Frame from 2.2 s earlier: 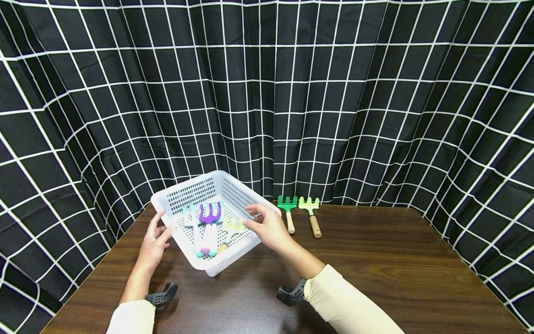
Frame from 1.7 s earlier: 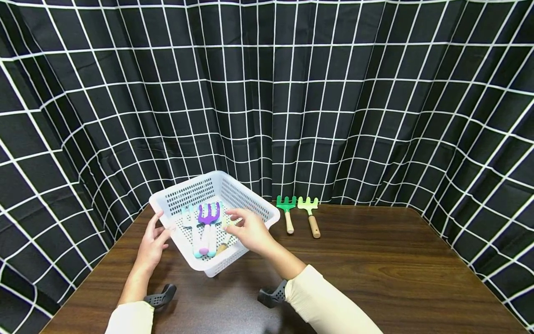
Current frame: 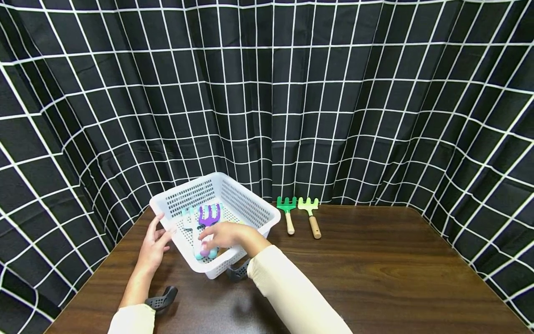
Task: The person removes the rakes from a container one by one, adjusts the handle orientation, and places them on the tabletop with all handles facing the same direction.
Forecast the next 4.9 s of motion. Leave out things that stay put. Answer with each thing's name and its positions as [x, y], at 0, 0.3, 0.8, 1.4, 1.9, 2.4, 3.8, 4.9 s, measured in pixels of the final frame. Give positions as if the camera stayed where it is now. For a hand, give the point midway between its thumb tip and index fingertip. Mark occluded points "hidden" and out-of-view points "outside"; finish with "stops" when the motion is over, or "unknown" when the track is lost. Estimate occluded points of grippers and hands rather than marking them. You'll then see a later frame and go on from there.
purple rake with pink handle: [208, 227] [208, 228] [207, 228] [207, 228] [209, 226] [209, 219] [215, 220] [227, 237]
right hand: [206, 244] [207, 248] [207, 250] [207, 251] [212, 248] [213, 236] [229, 210] [254, 223]

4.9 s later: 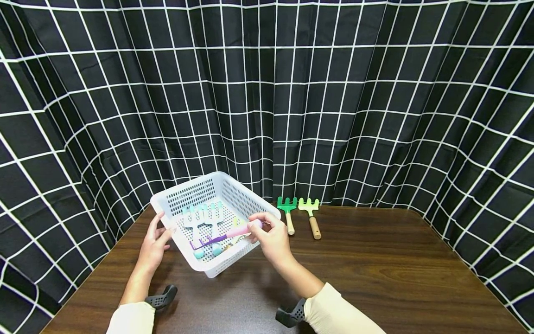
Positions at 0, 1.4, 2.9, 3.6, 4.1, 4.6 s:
purple rake with pink handle: [227, 236] [281, 198] [339, 214] [344, 217] [342, 223] [339, 223]
right hand: [254, 223] [316, 192] [363, 207] [364, 226] [358, 240] [353, 242]

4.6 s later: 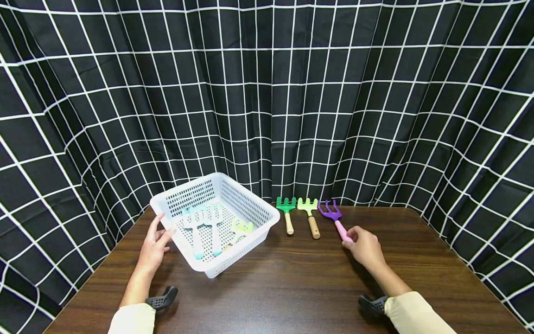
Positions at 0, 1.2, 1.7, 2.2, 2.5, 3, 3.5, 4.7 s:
right hand: [351, 240] [349, 241] [348, 240] [335, 223] [320, 223] [297, 216] [272, 217] [223, 227]

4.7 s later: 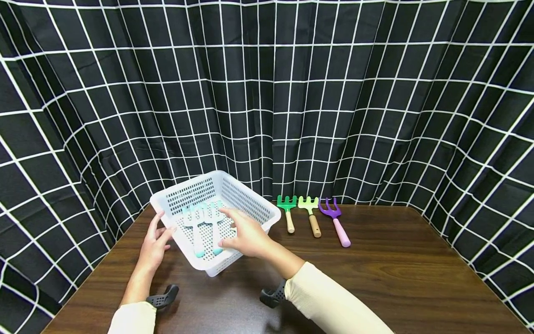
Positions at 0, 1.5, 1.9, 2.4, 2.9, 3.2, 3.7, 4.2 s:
light blue rake: [215, 226] [215, 226] [214, 225] [213, 224] [216, 221] [213, 216] [212, 214] [218, 214]
right hand: [224, 226] [213, 236] [214, 240] [215, 243] [218, 231] [218, 216] [224, 208] [231, 198]

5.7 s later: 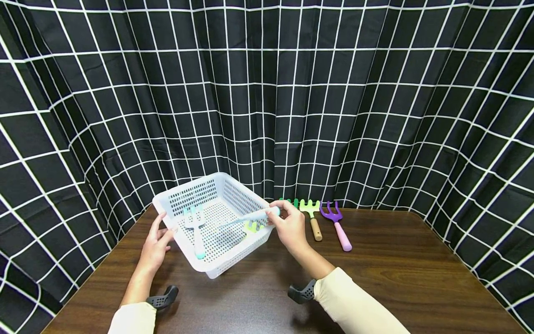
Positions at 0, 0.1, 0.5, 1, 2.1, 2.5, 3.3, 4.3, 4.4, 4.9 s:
light blue rake: [246, 219] [251, 217] [268, 210] [287, 203] [345, 210] [360, 211] [369, 216] [364, 223] stops
right hand: [274, 209] [277, 209] [298, 206] [321, 201] [379, 202] [393, 206] [395, 216] [386, 237] [385, 239] [378, 241]

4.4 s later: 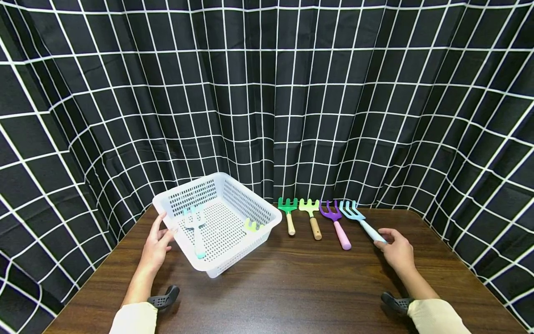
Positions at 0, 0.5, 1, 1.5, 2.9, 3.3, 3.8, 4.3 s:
right hand: [384, 238] [377, 240] [376, 240] [379, 238] [333, 220] [317, 218] [294, 213] [272, 217]

